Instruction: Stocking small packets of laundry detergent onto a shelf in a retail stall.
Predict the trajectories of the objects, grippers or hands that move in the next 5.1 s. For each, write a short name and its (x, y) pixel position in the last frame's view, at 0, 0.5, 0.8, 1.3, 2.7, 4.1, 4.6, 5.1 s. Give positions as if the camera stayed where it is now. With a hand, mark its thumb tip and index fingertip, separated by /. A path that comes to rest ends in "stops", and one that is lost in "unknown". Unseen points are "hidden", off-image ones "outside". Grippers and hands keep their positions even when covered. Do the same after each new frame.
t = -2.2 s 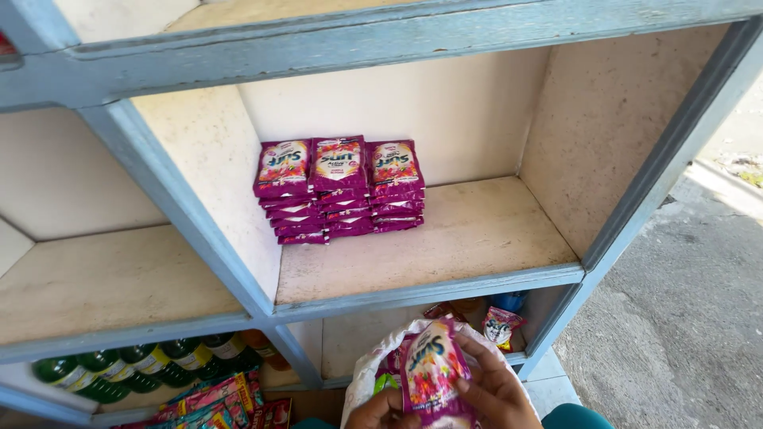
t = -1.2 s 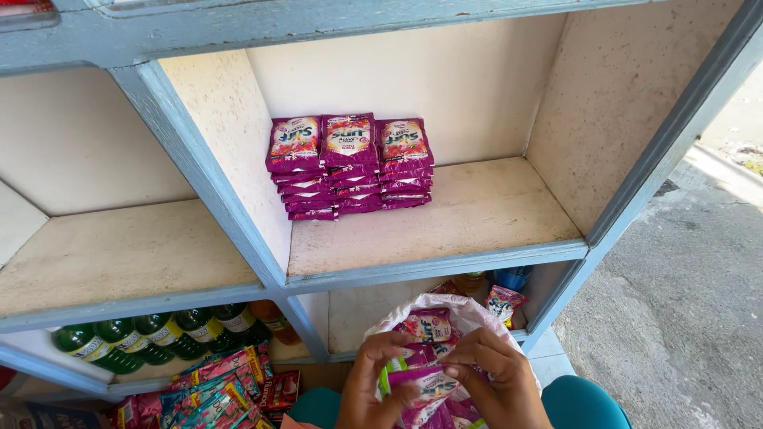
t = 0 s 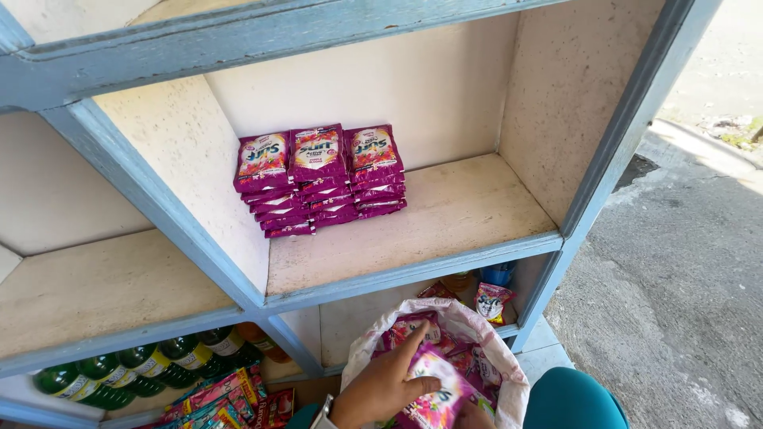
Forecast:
purple Surf detergent packet: (434, 390) (431, 394) (436, 384) (426, 309) (361, 131) (371, 134) stops
left hand: (439, 381)/(419, 317) (441, 413)/(430, 337) (441, 411)/(415, 340) (419, 341)/(410, 293) (394, 122)/(378, 108) unknown
right hand: (465, 374)/(434, 368) (447, 382)/(437, 372) (447, 379)/(441, 368) (444, 328)/(441, 273) (406, 108)/(382, 123) (399, 393)/(376, 386) outside/(388, 390) (425, 405)/(420, 380)

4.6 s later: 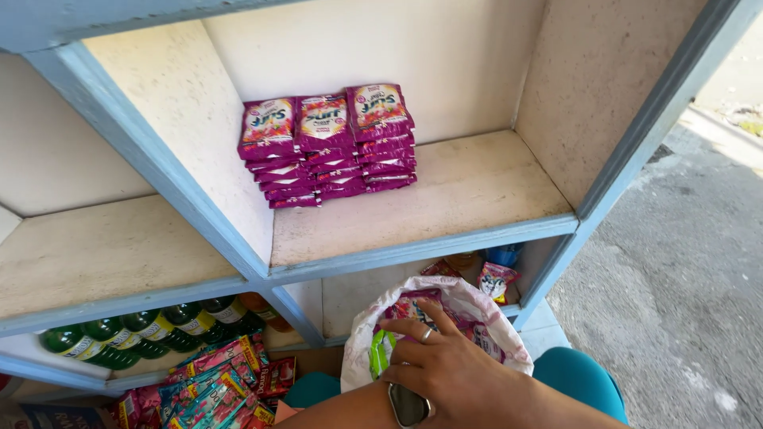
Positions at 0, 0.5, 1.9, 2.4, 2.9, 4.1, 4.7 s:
purple Surf detergent packet: hidden hidden (451, 334) (443, 345) (447, 355) (430, 379) (419, 354)
left hand: (448, 365)/(449, 354) (451, 301)/(461, 296) (446, 349)/(429, 338) (432, 337)/(415, 327) (435, 380)/(412, 343) (419, 380)/(417, 353) (417, 373)/(409, 311)
right hand: (412, 424)/(390, 380) (426, 394)/(422, 369) (480, 368)/(483, 332) (454, 366)/(447, 348) (467, 341)/(459, 332) (446, 381)/(439, 379) (427, 389)/(430, 348)

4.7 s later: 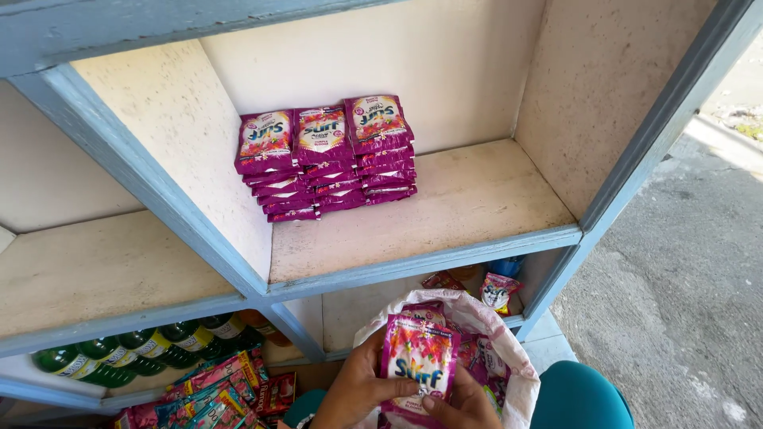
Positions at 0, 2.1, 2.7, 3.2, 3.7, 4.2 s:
purple Surf detergent packet: (418, 366) (410, 361) (324, 199) (259, 124) (254, 126) (248, 126)
left hand: (417, 386)/(408, 321) (406, 402)/(393, 355) (323, 263)/(287, 220) (271, 165)/(242, 157) (270, 162)/(239, 160) (251, 165)/(240, 158)
right hand: (427, 401)/(429, 358) (428, 391)/(435, 332) (345, 232)/(338, 164) (274, 130)/(273, 95) (263, 130)/(259, 94) (248, 129)/(255, 101)

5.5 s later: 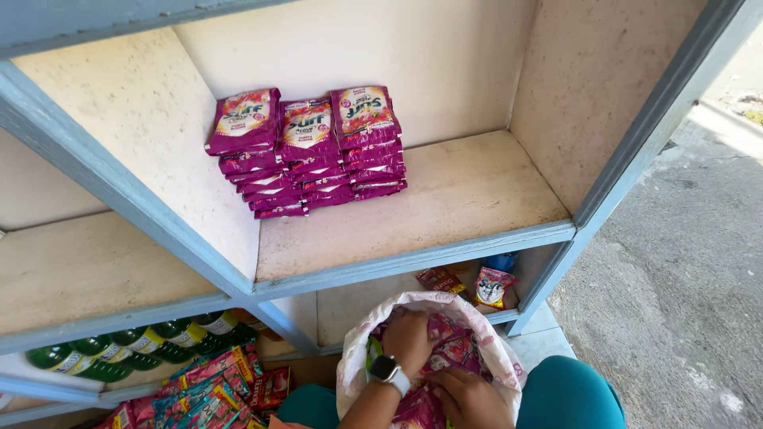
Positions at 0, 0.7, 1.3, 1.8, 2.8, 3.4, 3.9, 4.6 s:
purple Surf detergent packet: hidden (454, 362) (442, 375) (425, 381) (388, 327) (426, 396) (425, 386) (417, 301)
left hand: (436, 331)/(425, 321) (417, 374)/(413, 371) (394, 404)/(377, 405) (378, 396)/(364, 398) (386, 358)/(379, 329) (419, 410)/(387, 325) (422, 406)/(387, 333) (397, 337)/(397, 301)
right hand: (439, 394)/(430, 375) (471, 379)/(465, 355) (465, 372)/(474, 367) (436, 381)/(440, 365) (450, 375)/(422, 392) (445, 372)/(421, 366) (445, 364)/(431, 359) (438, 322)/(441, 281)

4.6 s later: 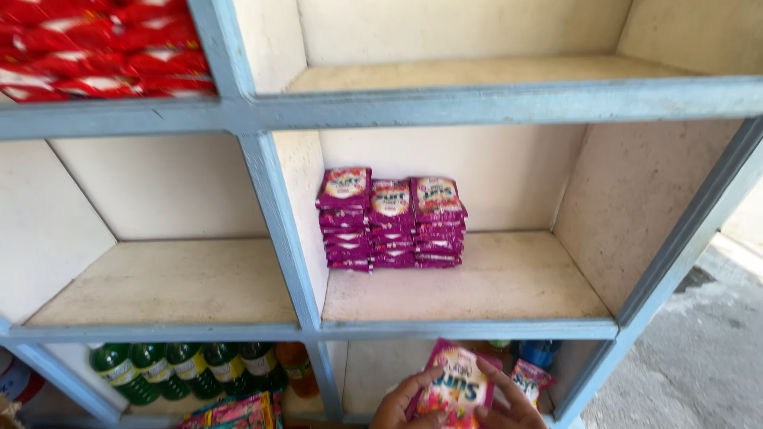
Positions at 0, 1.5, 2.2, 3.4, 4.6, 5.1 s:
purple Surf detergent packet: (455, 385) (390, 182) (388, 182) (395, 196) stops
left hand: (442, 410)/(444, 374) (398, 219)/(383, 200) (389, 213)/(380, 195) outside outside/(421, 411) outside
right hand: (480, 408)/(485, 365) (372, 185)/(374, 168) (369, 191)/(377, 175) outside outside outside

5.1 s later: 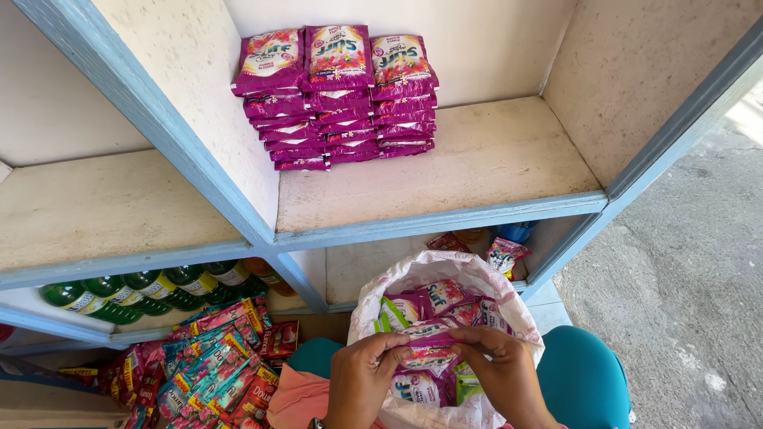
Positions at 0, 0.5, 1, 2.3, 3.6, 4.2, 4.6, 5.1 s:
purple Surf detergent packet: (429, 347) (432, 367) (437, 328) (430, 313) (387, 38) (377, 36) (381, 40) (393, 46)
left hand: (407, 350)/(405, 336) (445, 397)/(418, 317) (440, 360)/(433, 319) (416, 299)/(374, 254) (378, 21)/outside (410, 33)/(398, 11) (409, 39)/(396, 18) (479, 235)/(486, 227)
right hand: (460, 350)/(452, 333) (451, 330)/(452, 324) (496, 319)/(440, 324) (445, 305)/(453, 262) (393, 45)/(386, 23) (424, 14)/(407, 31) (452, 36)/(437, 34) (496, 293)/(481, 281)

